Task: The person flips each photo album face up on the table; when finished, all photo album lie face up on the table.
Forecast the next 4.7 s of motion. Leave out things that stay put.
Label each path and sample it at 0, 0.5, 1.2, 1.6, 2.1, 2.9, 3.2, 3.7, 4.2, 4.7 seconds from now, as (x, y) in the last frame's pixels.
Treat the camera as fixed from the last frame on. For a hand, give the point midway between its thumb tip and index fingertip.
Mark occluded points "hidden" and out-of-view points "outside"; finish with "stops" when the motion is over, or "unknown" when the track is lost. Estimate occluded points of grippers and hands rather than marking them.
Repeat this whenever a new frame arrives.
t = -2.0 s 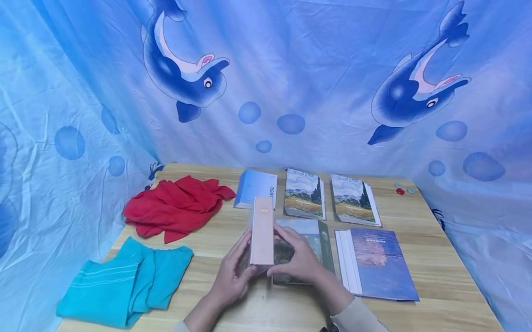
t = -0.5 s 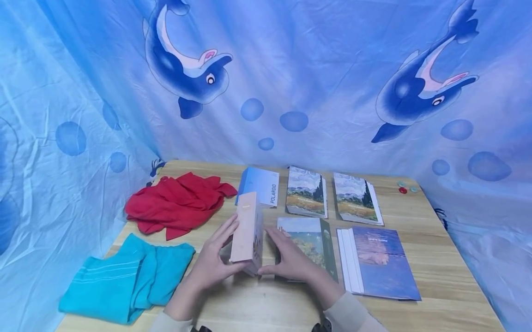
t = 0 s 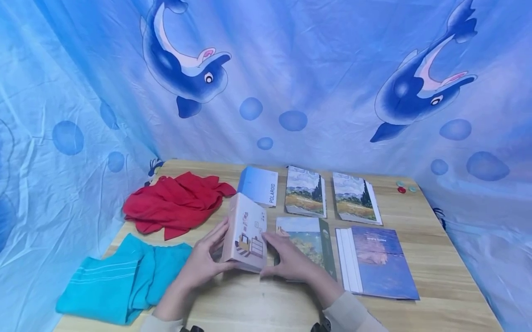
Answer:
left hand: (229, 243) (226, 247) (229, 244) (229, 240) (253, 240) (299, 258) (310, 266) (317, 272) stops
right hand: (255, 255) (255, 255) (260, 251) (267, 248) (289, 236) (320, 249) (323, 264) (321, 269) stops

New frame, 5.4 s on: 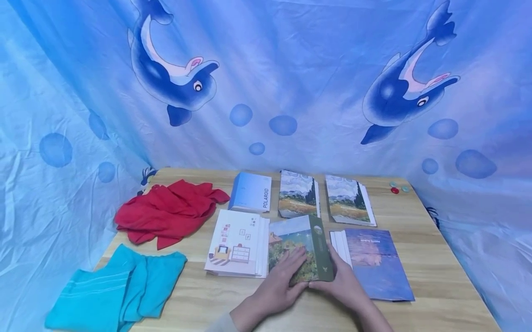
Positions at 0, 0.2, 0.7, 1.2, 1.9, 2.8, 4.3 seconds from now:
green photo album with garden painting: (299, 249) (300, 249) (304, 247) (310, 243) (313, 239) (298, 237) (296, 246)
left hand: (306, 273) (305, 273) (306, 272) (307, 266) (305, 263) (287, 253) (277, 259)
right hand: (315, 264) (315, 263) (318, 260) (319, 261) (311, 260) (301, 260) (305, 265)

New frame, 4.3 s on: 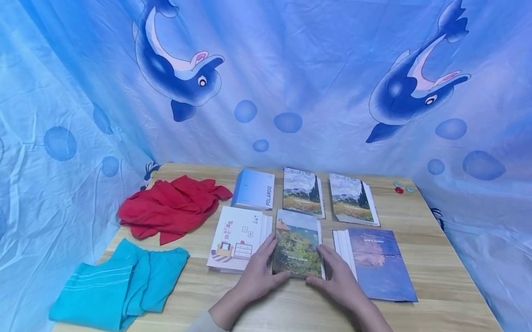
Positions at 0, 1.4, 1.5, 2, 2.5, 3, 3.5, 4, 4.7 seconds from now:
left hand: (280, 257) (297, 253) (302, 254) (327, 261) (348, 273) (362, 283) (372, 288) (368, 284) (370, 289)
right hand: (308, 263) (324, 260) (329, 261) (358, 259) (381, 260) (391, 265) (394, 275) (394, 277) (413, 266)

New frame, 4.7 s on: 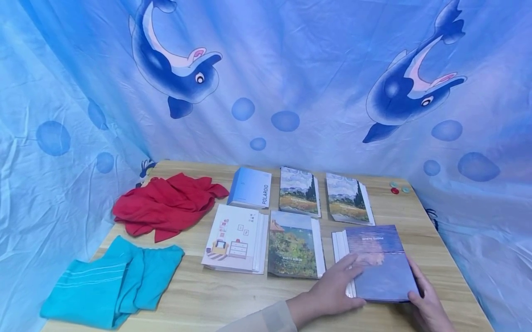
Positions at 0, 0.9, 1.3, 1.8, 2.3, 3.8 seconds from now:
purple-blue photo album: (375, 263) (370, 256) (365, 252) (359, 250) (361, 247) (360, 252)
left hand: (365, 288) (369, 278) (365, 273) (359, 270) (359, 266) (348, 269)
right hand: (407, 266) (385, 272) (376, 269) (367, 267) (366, 265) (368, 276)

